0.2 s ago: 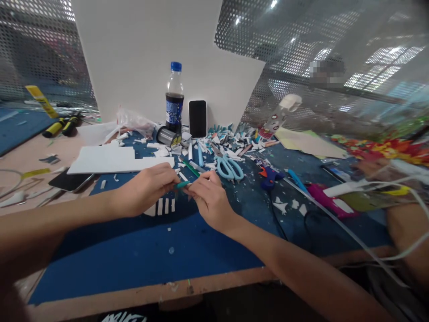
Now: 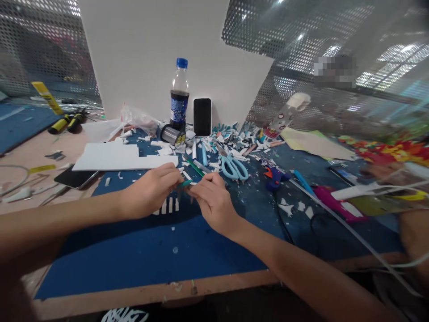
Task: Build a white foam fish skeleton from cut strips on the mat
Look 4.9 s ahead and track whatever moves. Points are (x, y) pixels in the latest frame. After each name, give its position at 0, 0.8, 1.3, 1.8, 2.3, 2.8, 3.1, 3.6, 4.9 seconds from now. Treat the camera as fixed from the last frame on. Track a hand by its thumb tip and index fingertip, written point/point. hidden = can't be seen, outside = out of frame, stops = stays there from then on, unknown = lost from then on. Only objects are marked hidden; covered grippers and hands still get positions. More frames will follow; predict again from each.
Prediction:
left hand: (172, 179)/(176, 191) (161, 148)/(151, 158) (149, 146)/(148, 150) (170, 175)/(168, 168) (165, 163)/(162, 166) (163, 151)/(154, 158) (164, 154)/(155, 159) (153, 136)/(144, 148) unknown
right hand: (194, 190)/(187, 198) (197, 180)/(194, 194) (218, 156)/(219, 170) (192, 169)/(203, 193) (208, 152)/(217, 169) (203, 171)/(210, 165) (209, 168)/(209, 162) (221, 154)/(222, 153) (216, 160)/(219, 157)

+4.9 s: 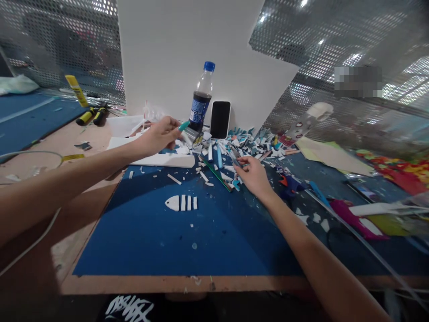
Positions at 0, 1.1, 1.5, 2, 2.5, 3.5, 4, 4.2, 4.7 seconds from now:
right hand: (233, 164)/(236, 161) (235, 158)/(221, 168) (205, 173)/(206, 178) (207, 174)/(210, 176) (213, 166)/(214, 178) (213, 167)/(213, 180) (214, 163)/(216, 180) (213, 164)/(215, 180) (213, 167)/(211, 180)

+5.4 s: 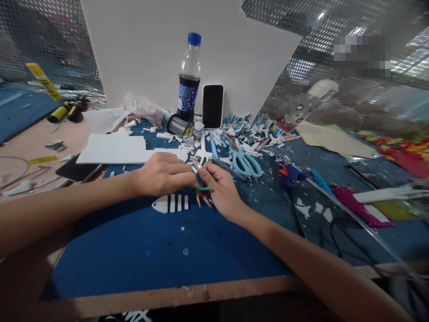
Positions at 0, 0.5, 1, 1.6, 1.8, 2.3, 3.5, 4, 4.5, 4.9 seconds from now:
small white foam square: (200, 176) (202, 173) (199, 177) (200, 181) (199, 180) hidden (209, 161) (203, 164) (201, 161) (200, 153)
left hand: (198, 185)/(190, 183) (189, 164)/(181, 170) (198, 194)/(186, 179) (195, 186)/(187, 180) (192, 200)/(186, 180) (201, 180)/(192, 184) (183, 136)/(181, 140) (201, 176)/(212, 155) (201, 169)/(215, 156) (195, 154)/(203, 157)
right hand: (198, 166)/(205, 182) (203, 160)/(204, 178) (196, 180)/(210, 180) (195, 188)/(201, 186) (196, 183)/(205, 186) (197, 180)/(205, 185) (206, 167)/(206, 164) (202, 162)/(204, 175) (202, 155)/(199, 175) (224, 152)/(223, 175)

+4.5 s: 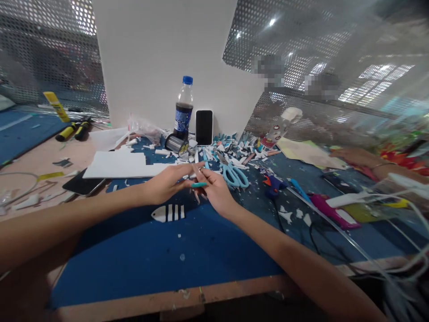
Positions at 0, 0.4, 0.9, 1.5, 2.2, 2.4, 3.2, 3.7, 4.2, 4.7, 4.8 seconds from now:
small white foam square: (195, 174) (194, 167) (181, 164) (174, 172) (173, 173) (174, 174) (170, 174) stops
blue hot glue gun: (273, 184) (273, 184) (273, 184) (272, 183) (214, 159) (212, 165) stops
left hand: (195, 181)/(206, 169) (190, 168)/(197, 170) (185, 168)/(184, 156) (172, 176)/(173, 165) (171, 175)/(172, 169) (173, 178)/(174, 170) (170, 178)/(164, 162) stops
right hand: (195, 169)/(194, 186) (214, 166)/(214, 186) (260, 174)/(282, 182) (261, 176)/(267, 188) (204, 164)/(215, 167) (202, 169)/(214, 172) (204, 174)/(212, 170) (207, 174)/(211, 170) (208, 174)/(210, 169) stops

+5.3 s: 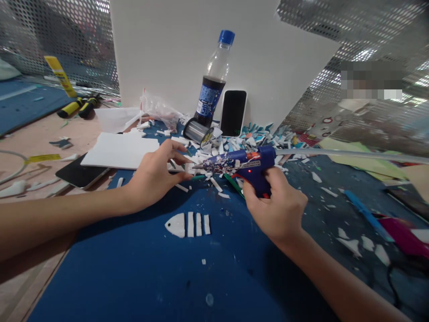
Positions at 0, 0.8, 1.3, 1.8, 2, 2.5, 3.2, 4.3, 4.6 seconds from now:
blue hot glue gun: (250, 164) (251, 164) (251, 162) (250, 161) (251, 161) (250, 161) (275, 151) (310, 191) (318, 200)
right hand: (251, 177)/(252, 169) (236, 177)/(253, 176) (243, 176)/(253, 170) (247, 175)/(252, 167) (247, 176)/(253, 167) (249, 176)/(252, 167) (264, 164)/(274, 161) unknown

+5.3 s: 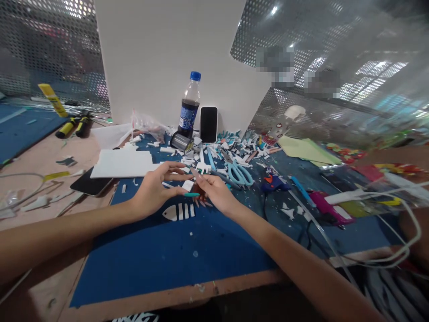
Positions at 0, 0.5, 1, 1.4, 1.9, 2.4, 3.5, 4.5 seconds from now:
small white foam square: (188, 185) (190, 188) (205, 194) (203, 204) (201, 206) (204, 205) (201, 206) (200, 204)
left hand: (188, 188)/(183, 167) (191, 191)/(187, 168) (196, 216)/(186, 198) (202, 256)/(193, 241) (204, 249)/(195, 233) (201, 249)/(194, 232) (186, 221)/(185, 202) (185, 219)/(185, 203)
right hand: (194, 172)/(195, 192) (191, 176)/(195, 194) (206, 185)/(216, 200) (202, 195)/(210, 206) (203, 199)/(207, 207) (210, 185)/(215, 202) (211, 213)/(202, 195) (209, 212)/(200, 197)

